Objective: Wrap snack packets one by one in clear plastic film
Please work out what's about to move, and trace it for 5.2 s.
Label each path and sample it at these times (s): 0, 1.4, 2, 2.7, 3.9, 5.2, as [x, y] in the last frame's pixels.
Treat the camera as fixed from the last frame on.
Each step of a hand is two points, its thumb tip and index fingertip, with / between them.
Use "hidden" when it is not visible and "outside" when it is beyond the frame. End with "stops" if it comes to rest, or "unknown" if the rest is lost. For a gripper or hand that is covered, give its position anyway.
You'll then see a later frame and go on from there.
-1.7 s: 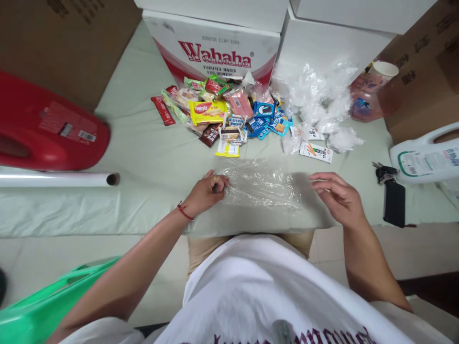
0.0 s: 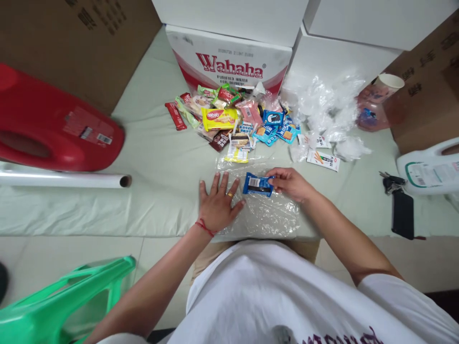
clear plastic film sheet: [260, 199] [260, 199] [260, 199] [260, 199] [254, 201] [257, 182]
dark blue snack packet: [273, 118] [270, 119] [251, 185] [253, 190] [254, 190] [259, 187]
left hand: [242, 200]/[239, 180] [235, 200]/[232, 178] [235, 200]/[231, 179] [235, 200]/[230, 179] [218, 235]/[228, 233] [259, 195]/[264, 185]
right hand: [269, 181]/[268, 178] [270, 127]/[272, 115] [259, 192]/[251, 177] [258, 198]/[253, 178] [293, 226]/[289, 228] [286, 172]/[284, 172]

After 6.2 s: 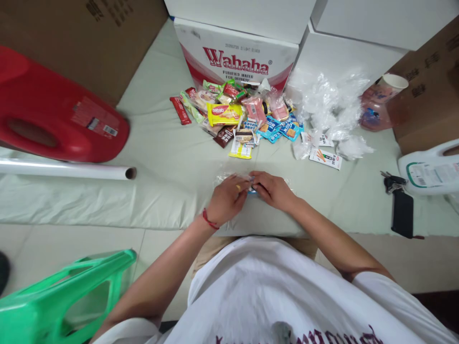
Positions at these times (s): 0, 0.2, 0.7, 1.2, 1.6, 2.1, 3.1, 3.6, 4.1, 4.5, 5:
clear plastic film sheet: [252, 183] [247, 186] [246, 189] [245, 190] [246, 190] [258, 180] [241, 177] [245, 178] [242, 187] [248, 187] [271, 197]
dark blue snack packet: [252, 188] [247, 188] [246, 190] [246, 189] [247, 189] [254, 182] [239, 177] [248, 180] [242, 189] [248, 187] [271, 197]
left hand: [244, 189]/[254, 185] [224, 179]/[224, 167] [224, 180]/[226, 173] [184, 191]/[195, 192] [228, 203]/[220, 208] [250, 183]/[255, 185] [250, 197]/[261, 189] [230, 175]/[225, 172] [238, 176]/[241, 177] [249, 185]/[250, 179] [264, 183]/[266, 186]
right hand: [255, 186]/[250, 186] [252, 191]/[244, 182] [250, 194]/[239, 179] [253, 197]/[240, 197] [254, 196]/[242, 197] [260, 198]/[250, 198] [237, 168]/[244, 172] [228, 197]/[228, 194] [249, 198]/[238, 186] [251, 185]/[244, 176] [268, 201]/[266, 186]

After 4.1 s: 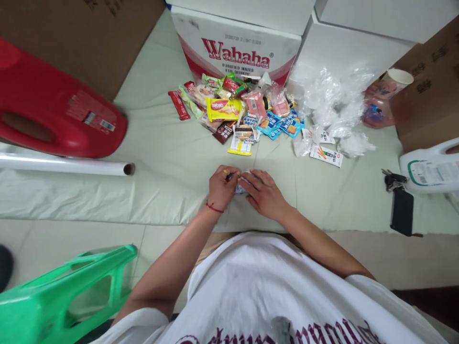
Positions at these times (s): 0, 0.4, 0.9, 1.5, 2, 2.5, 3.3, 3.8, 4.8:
clear plastic film sheet: [241, 184] [247, 184] [269, 195] [391, 125] [382, 113] [371, 99] stops
dark blue snack packet: [241, 186] [247, 184] [269, 195] [391, 125] [382, 113] [371, 99] stops
clear plastic film sheet: hidden hidden hidden hidden hidden [352, 134] [275, 177] [275, 182] [263, 171]
left hand: [237, 173]/[240, 174] [248, 182]/[249, 176] [263, 181]/[266, 183] [223, 194]/[226, 190] [217, 201]/[223, 191] [219, 201]/[224, 192] [277, 182]/[261, 171] [261, 183]/[254, 187] [254, 182]/[242, 183]
right hand: [249, 195]/[237, 183] [250, 182]/[244, 173] [267, 198]/[266, 183] [400, 120]/[401, 121] unknown

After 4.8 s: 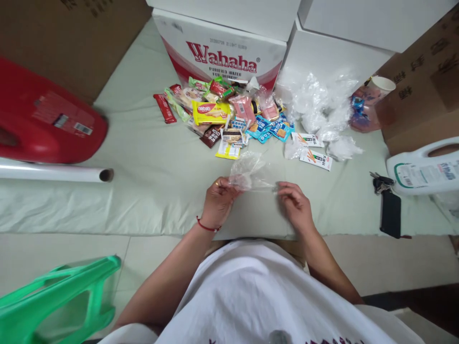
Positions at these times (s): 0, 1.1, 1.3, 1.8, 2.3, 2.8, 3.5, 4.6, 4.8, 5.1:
clear plastic film sheet: [251, 176] [270, 186] [266, 185] [263, 187] [270, 181] [250, 195] [252, 188] [258, 193] [258, 197] [256, 201]
left hand: [240, 187]/[228, 188] [249, 171]/[251, 172] [230, 167]/[232, 170] [225, 169]/[227, 174] [231, 164]/[223, 159] [243, 188]/[239, 195] [220, 175]/[215, 186] [236, 213]/[236, 175] [235, 215]/[236, 174] [231, 217]/[235, 174]
right hand: [283, 196]/[278, 193] [287, 183]/[284, 185] [297, 179]/[295, 181] [304, 182]/[306, 175] [261, 191]/[257, 191] [252, 188]/[255, 190] [290, 181]/[294, 182] [293, 171]/[296, 174] [296, 175]/[294, 177] [283, 206]/[289, 187]

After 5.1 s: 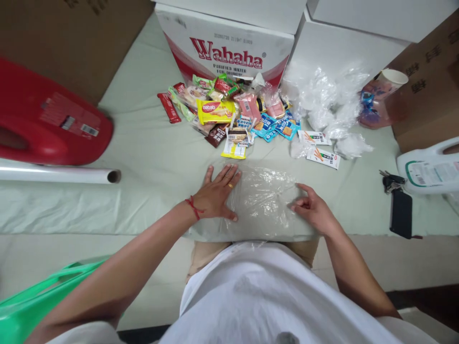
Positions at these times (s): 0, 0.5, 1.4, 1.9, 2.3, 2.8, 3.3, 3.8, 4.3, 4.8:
clear plastic film sheet: [263, 201] [260, 201] [253, 197] stops
pink snack packet: [248, 105] [248, 105] [248, 105] [248, 105] [248, 105] [246, 105] [267, 121] [249, 190] stops
pink snack packet: hidden hidden hidden hidden hidden hidden [246, 104] [246, 104] [248, 105] [267, 108]
left hand: [238, 217]/[240, 173] [231, 217]/[240, 175] [212, 197]/[221, 168] [237, 182]/[236, 166] [232, 179]/[229, 162] stops
right hand: [290, 206]/[295, 186] [285, 193]/[279, 180] [237, 222]/[227, 209] [245, 259]/[233, 234] [282, 167]/[279, 169] [247, 114]/[254, 117] [270, 130]/[275, 134] [253, 183]/[254, 182] [253, 108]/[256, 108] [276, 102]/[282, 109]

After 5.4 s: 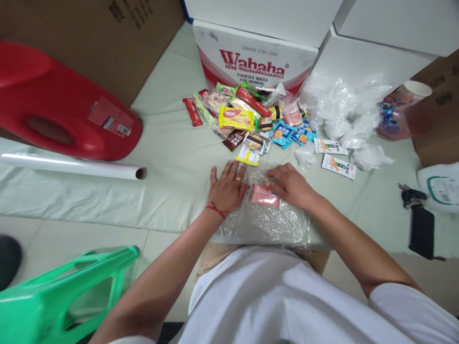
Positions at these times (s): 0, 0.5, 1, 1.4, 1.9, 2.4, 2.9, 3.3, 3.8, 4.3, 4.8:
pink snack packet: [264, 193] [262, 196] [261, 194] [264, 195] [262, 194] [270, 193] [267, 193] [275, 194] [290, 191] [260, 202] [264, 203]
right hand: [264, 185]/[262, 178] [266, 204]/[262, 187] [261, 202]/[263, 186] [269, 204]/[264, 187] [263, 203]/[264, 185] [275, 203]/[272, 188] [271, 204]/[271, 185] [279, 203]/[277, 186] [291, 200]/[287, 185] [259, 214]/[259, 194] [304, 243]/[292, 237]

